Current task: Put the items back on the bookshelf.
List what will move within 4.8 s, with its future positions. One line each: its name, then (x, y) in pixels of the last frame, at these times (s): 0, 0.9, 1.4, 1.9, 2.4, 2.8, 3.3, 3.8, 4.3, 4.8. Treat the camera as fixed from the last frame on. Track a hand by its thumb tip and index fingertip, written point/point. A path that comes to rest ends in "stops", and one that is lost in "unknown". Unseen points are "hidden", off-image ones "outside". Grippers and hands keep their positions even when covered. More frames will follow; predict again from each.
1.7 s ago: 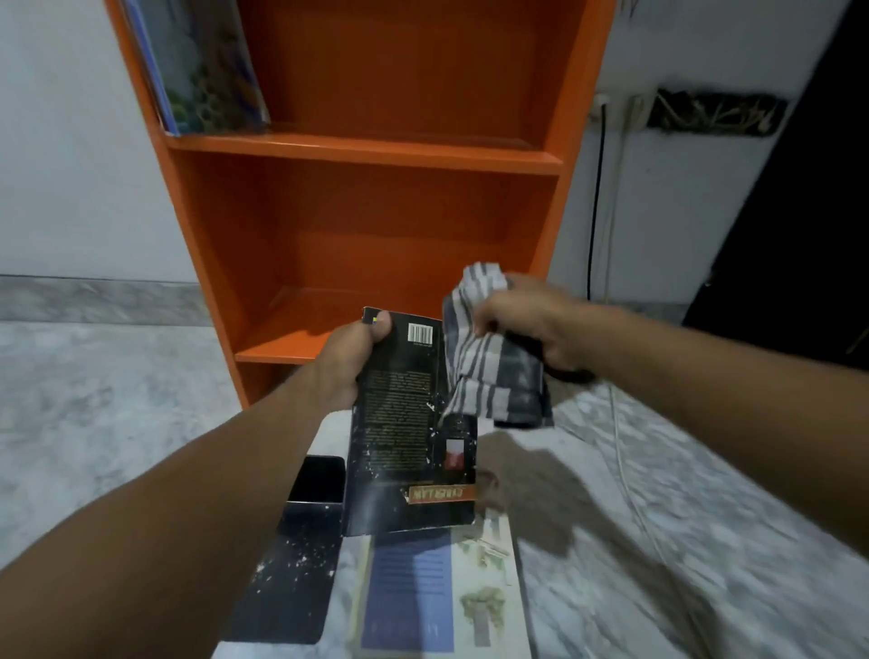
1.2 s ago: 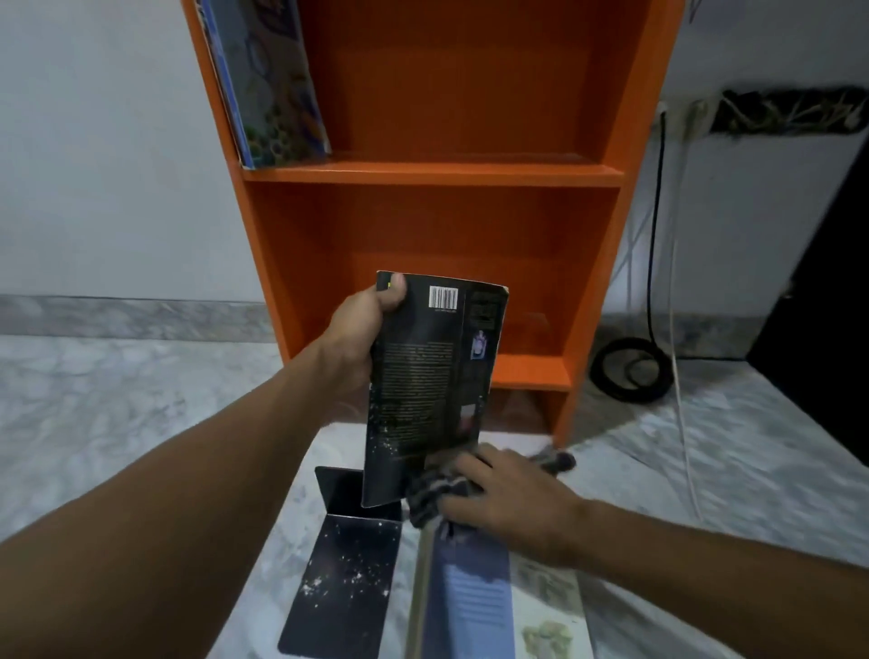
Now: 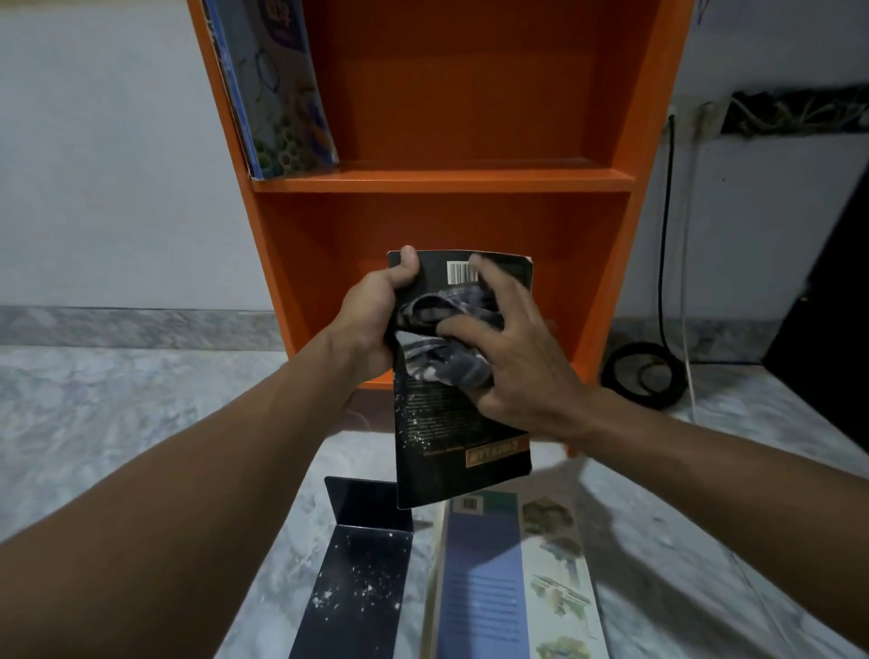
black Cyber Law book: (459, 387) (436, 388) (426, 392) (438, 379) (443, 356) (436, 337) (451, 254) (439, 358) (400, 342) (447, 342)
grey plaid cloth: (445, 340) (464, 306) (498, 301) (519, 354) (459, 473) (433, 540) (464, 320) (566, 337) (524, 446) (468, 516)
left hand: (417, 249)/(450, 285) (393, 256)/(429, 280) (392, 262)/(416, 293) (398, 244)/(427, 275) (390, 219)/(429, 247) (379, 205)/(417, 229) (437, 196)/(438, 234) (385, 297)/(396, 300) (343, 275)/(353, 277) (394, 273)/(413, 272)
right hand: (459, 384)/(443, 328) (479, 337)/(461, 279) (513, 337)/(504, 277) (523, 385)/(510, 330) (477, 488)/(463, 458) (452, 536)/(427, 515) (438, 390)/(462, 283) (518, 302)/(527, 291) (538, 466)/(490, 405) (470, 523)/(440, 507)

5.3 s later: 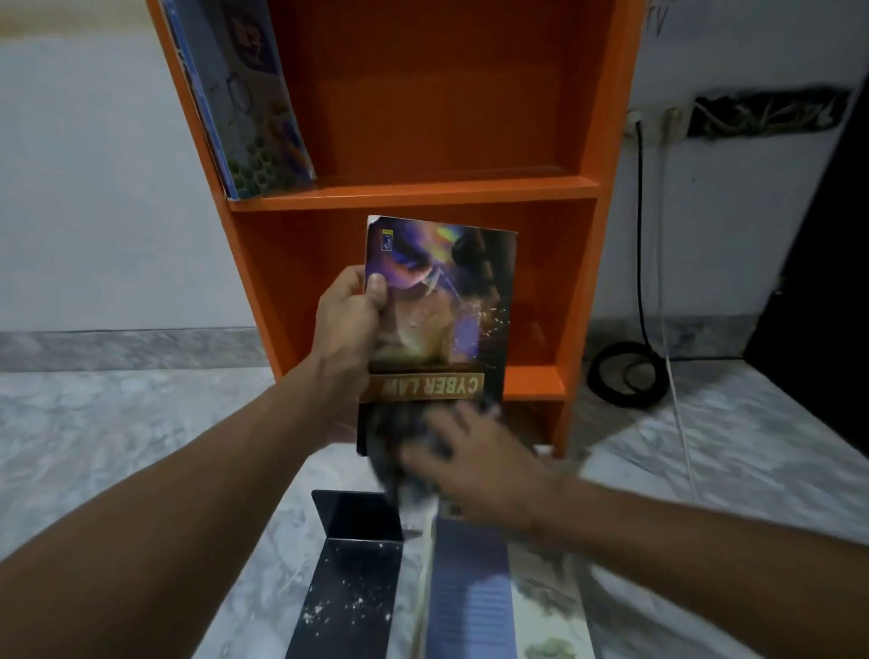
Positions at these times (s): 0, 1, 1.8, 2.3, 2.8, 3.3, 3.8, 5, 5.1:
black Cyber Law book: (436, 333) (421, 346) (469, 322) (430, 249) (297, 63) (276, 86) (246, 81) (274, 175) (274, 175)
grey plaid cloth: (405, 451) (502, 639) (503, 568) stops
left hand: (379, 276)/(395, 276) (343, 301)/(362, 299) (408, 377)/(360, 302) (414, 324)/(414, 315) (278, 166)/(263, 153) (250, 160)/(239, 151) (235, 172)/(216, 170) (345, 303)/(345, 299) (380, 341)/(380, 338)
right hand: (442, 484)/(395, 442) (490, 616)/(468, 570) (456, 244)/(450, 232) (466, 263)/(496, 240) (341, 139)/(360, 132) (319, 143)/(331, 132) (282, 157)/(297, 149) (400, 257)/(392, 256) (450, 329)/(443, 325)

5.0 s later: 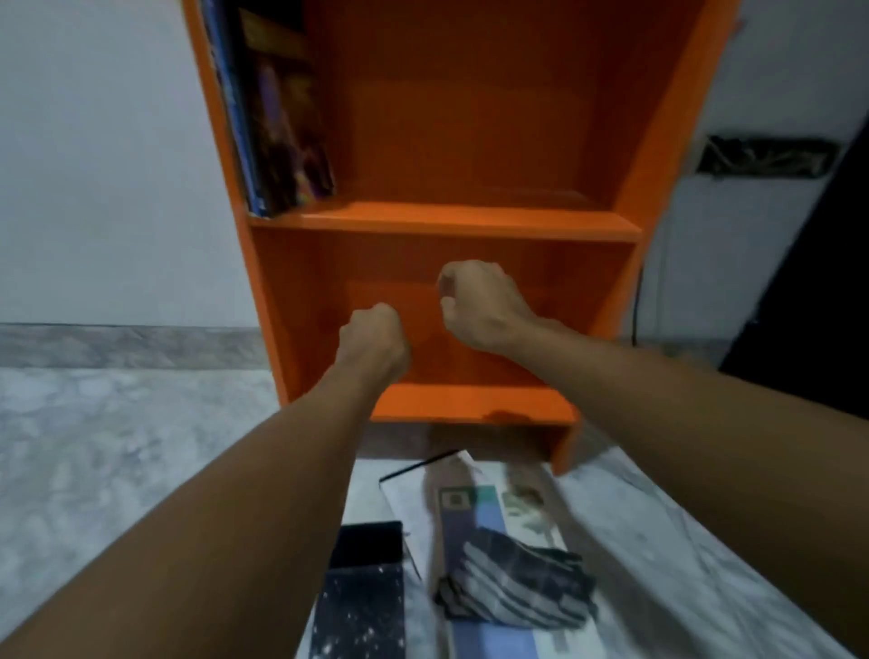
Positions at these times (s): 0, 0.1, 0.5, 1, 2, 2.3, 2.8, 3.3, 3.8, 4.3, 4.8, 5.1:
grey plaid cloth: (516, 580) (516, 580) (491, 584) (500, 563) (519, 497) (544, 444) (448, 437) (476, 378) (508, 326) (472, 348) (511, 308) (450, 526)
blue kolam hias book: (509, 557) (509, 557) (509, 557) (512, 595) (519, 604) (510, 511) (487, 445) (473, 468) (467, 433) (483, 444) (498, 460) (491, 445)
left hand: (389, 341)/(384, 335) (421, 382)/(417, 376) (449, 513)/(438, 499) (471, 523)/(419, 501) (468, 552)/(443, 555) (480, 433)/(475, 432) (436, 375)/(450, 367) (418, 375)/(432, 373) (402, 349)/(422, 353) (430, 355)/(447, 352) (451, 363)/(470, 370) (427, 348)/(462, 362)
right hand: (453, 300)/(442, 296) (498, 375)/(486, 368) (531, 649)/(511, 559) (530, 616)/(525, 554) (538, 544)/(540, 496) (558, 486)/(560, 477) (502, 500)/(466, 455) (508, 433)/(501, 386) (551, 387)/(559, 366) (496, 404)/(496, 375) (518, 348)/(532, 296) (483, 581)/(458, 536)

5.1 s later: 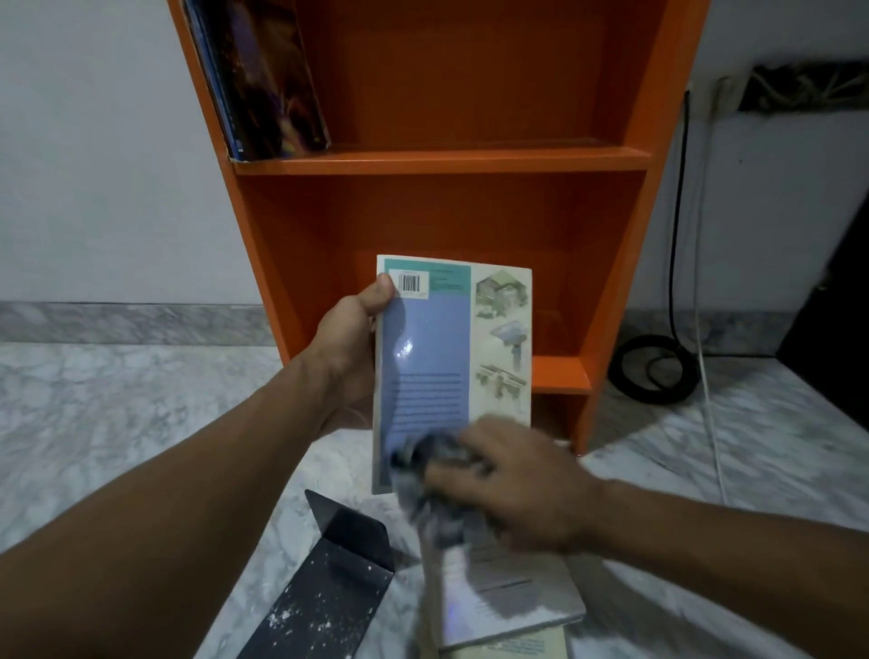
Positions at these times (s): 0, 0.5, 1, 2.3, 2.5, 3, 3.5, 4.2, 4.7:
grey plaid cloth: (437, 482) (425, 506) (437, 461) (472, 289) (466, 300) (505, 381) (500, 276) (460, 515) (435, 521)
blue kolam hias book: (454, 374) (448, 369) (451, 379) (445, 341) (420, 233) (416, 341) (445, 336) (458, 327) (461, 322)
left hand: (392, 278)/(431, 294) (379, 268)/(417, 282) (386, 273)/(426, 294) (410, 245)/(426, 255) (437, 231)/(445, 243) (347, 285)/(357, 289) (376, 271)/(384, 267) (392, 270)/(415, 259) (389, 267)/(411, 262)
right hand: (445, 520)/(420, 472) (431, 520)/(419, 500) (450, 491)/(426, 454) (449, 325)/(457, 242) (449, 378)/(463, 272) (507, 430)/(474, 373) (505, 328)/(501, 271) (475, 512)/(459, 503) (455, 525)/(430, 499)

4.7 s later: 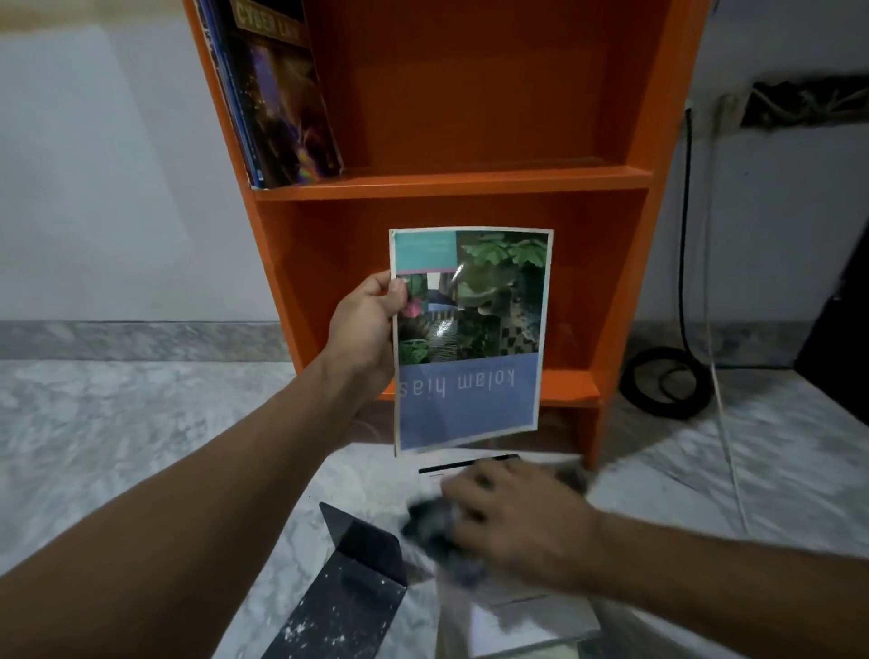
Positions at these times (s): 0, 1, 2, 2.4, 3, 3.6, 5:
grey plaid cloth: (445, 533) (500, 594) (498, 580) (498, 580) hidden hidden hidden
blue kolam hias book: (468, 338) (441, 353) (461, 298) (392, 185) (254, 11) (320, 38) (296, 32)
left hand: (399, 286)/(420, 281) (368, 304)/(387, 304) (414, 353)/(407, 343) (381, 271)/(375, 264) (278, 150)/(264, 156) (279, 140)/(274, 140) (266, 132)/(259, 149)
right hand: (466, 538)/(441, 512) (496, 560)/(475, 534) (444, 218)/(442, 207) (464, 280)/(484, 257) (395, 114)/(395, 107) (377, 128)/(383, 123) (333, 142)/(346, 134)

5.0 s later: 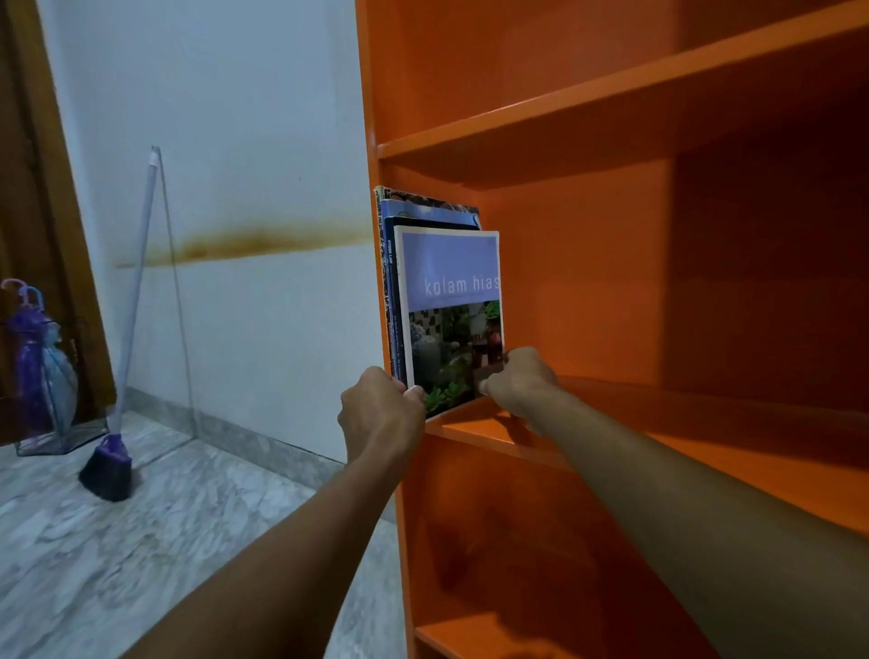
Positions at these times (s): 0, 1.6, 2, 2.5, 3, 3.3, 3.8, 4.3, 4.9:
blue kolam hias book: (452, 318) hidden hidden (417, 447) stops
left hand: (416, 379)/(407, 393) outside outside outside outside outside outside outside (475, 658)/outside
right hand: (484, 377)/(502, 363) outside outside outside outside outside outside outside outside

